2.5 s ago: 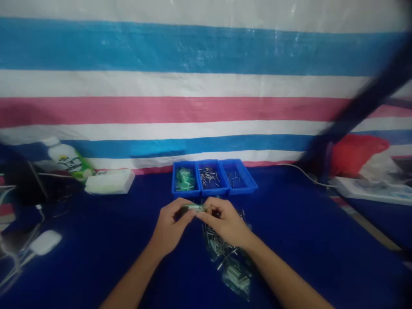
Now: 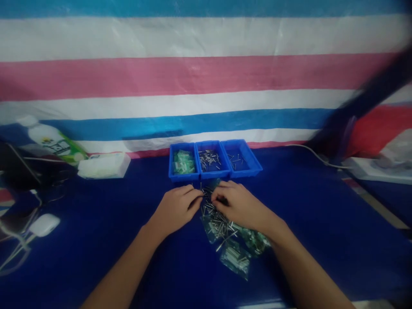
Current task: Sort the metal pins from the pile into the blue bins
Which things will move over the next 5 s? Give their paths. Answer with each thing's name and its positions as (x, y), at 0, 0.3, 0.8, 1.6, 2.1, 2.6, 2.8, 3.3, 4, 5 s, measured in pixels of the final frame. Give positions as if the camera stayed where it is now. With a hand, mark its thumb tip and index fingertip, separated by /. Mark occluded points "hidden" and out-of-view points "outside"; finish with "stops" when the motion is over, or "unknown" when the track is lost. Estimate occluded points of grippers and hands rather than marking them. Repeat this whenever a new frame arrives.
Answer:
left hand: (200, 198)/(204, 197) (206, 200)/(206, 194) (206, 199)/(206, 199) (192, 188)/(193, 194) (194, 190)/(196, 193) (201, 195)/(202, 192) (199, 193)/(201, 195) (200, 194)/(200, 199) (194, 188)/(194, 195) (191, 192)/(195, 188)
right hand: (217, 201)/(213, 205) (213, 193)/(209, 198) (210, 191)/(207, 192) (225, 168)/(224, 174) (218, 190)/(213, 189) (212, 185)/(205, 181) (207, 186)/(208, 182) (205, 198)/(190, 191) (227, 170)/(242, 185) (222, 193)/(212, 193)

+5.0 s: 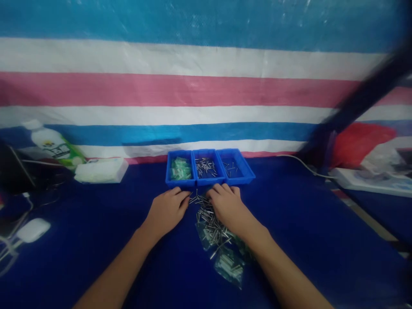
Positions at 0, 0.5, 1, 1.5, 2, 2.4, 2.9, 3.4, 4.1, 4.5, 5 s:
silver metal pin: hidden (208, 179) (230, 180) hidden hidden hidden hidden hidden hidden hidden hidden
left hand: (187, 197)/(191, 194) (189, 197)/(193, 195) (190, 199)/(195, 196) (185, 196)/(189, 193) (190, 200)/(193, 199) (191, 201)/(195, 200) (194, 204)/(198, 205) (193, 201)/(198, 201) (188, 198)/(193, 199) (185, 195)/(191, 196) (184, 195)/(190, 195)
right hand: (217, 199)/(208, 198) (216, 185)/(207, 180) (231, 168)/(236, 180) (220, 176)/(220, 180) (206, 200)/(200, 200) (210, 198)/(201, 199) (208, 199)/(205, 202) (206, 201)/(205, 204) (220, 178)/(217, 172) (222, 170)/(222, 180) (217, 191)/(220, 193)

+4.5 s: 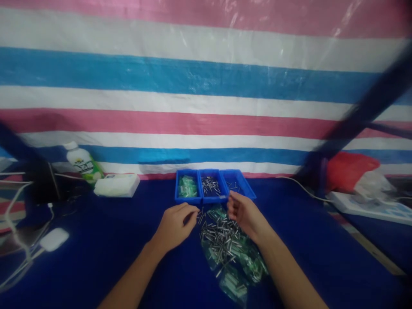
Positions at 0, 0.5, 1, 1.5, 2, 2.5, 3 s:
small green plastic packet of pins: (217, 213) (216, 212) (213, 203) (203, 209) (202, 211) (199, 204) (202, 198)
left hand: (194, 212)/(200, 213) (193, 212)/(199, 212) (199, 213)/(199, 198) (204, 213)/(204, 218) (207, 218)/(208, 217) (189, 211)/(190, 189) (191, 201)/(200, 195)
right hand: (228, 190)/(228, 200) (223, 210)/(225, 212) (220, 203)/(224, 205) (206, 214)/(211, 219) (205, 217)/(214, 222) (212, 212)/(205, 202) (224, 218)/(213, 195)

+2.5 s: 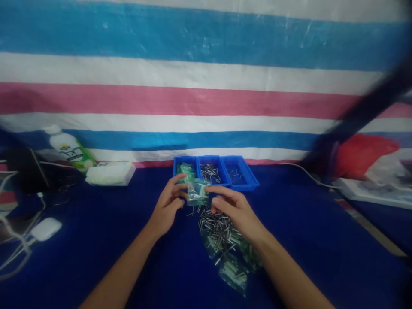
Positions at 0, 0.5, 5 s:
left hand: (185, 199)/(187, 176) (188, 189)/(198, 182) unknown
right hand: (210, 200)/(203, 189) (223, 206)/(212, 182) (233, 176)/(232, 184)

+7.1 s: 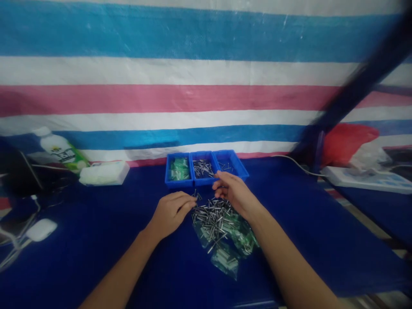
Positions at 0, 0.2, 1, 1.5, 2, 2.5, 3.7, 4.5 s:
silver metal pin: hidden hidden hidden (213, 189) (197, 195) (191, 197) (196, 199) (206, 202)
left hand: (195, 203)/(195, 203) (189, 198)/(194, 192) (191, 200)/(194, 198) (187, 197)/(191, 195) (191, 196)/(194, 199) (189, 198)/(193, 198) (194, 199)/(195, 196) (193, 202)/(201, 201)
right hand: (215, 172)/(216, 181) (214, 184)/(215, 187) (227, 194)/(219, 192) (218, 188)/(215, 188) (200, 195)/(200, 194) (196, 188)/(202, 205) (194, 203)/(195, 202) (195, 201)/(206, 203)

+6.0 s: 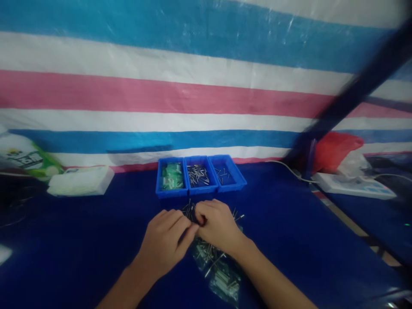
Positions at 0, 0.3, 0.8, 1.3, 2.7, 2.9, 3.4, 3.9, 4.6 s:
silver metal pin: hidden hidden hidden hidden hidden hidden hidden (192, 213) (208, 200)
left hand: (192, 224)/(188, 233) (175, 209)/(173, 223) (170, 210)/(177, 194) (183, 214)/(187, 199) (190, 218)/(195, 219) (190, 218)/(195, 219) (190, 218)/(195, 219) (190, 218)/(194, 223) (182, 211)/(185, 201)
right hand: (199, 222)/(204, 223) (191, 213)/(194, 218) (212, 180)/(213, 192) (211, 209)/(201, 212) (214, 185)/(226, 199) (217, 186)/(217, 191) (221, 210)/(212, 209) (197, 224)/(185, 210) (211, 198)/(210, 195)

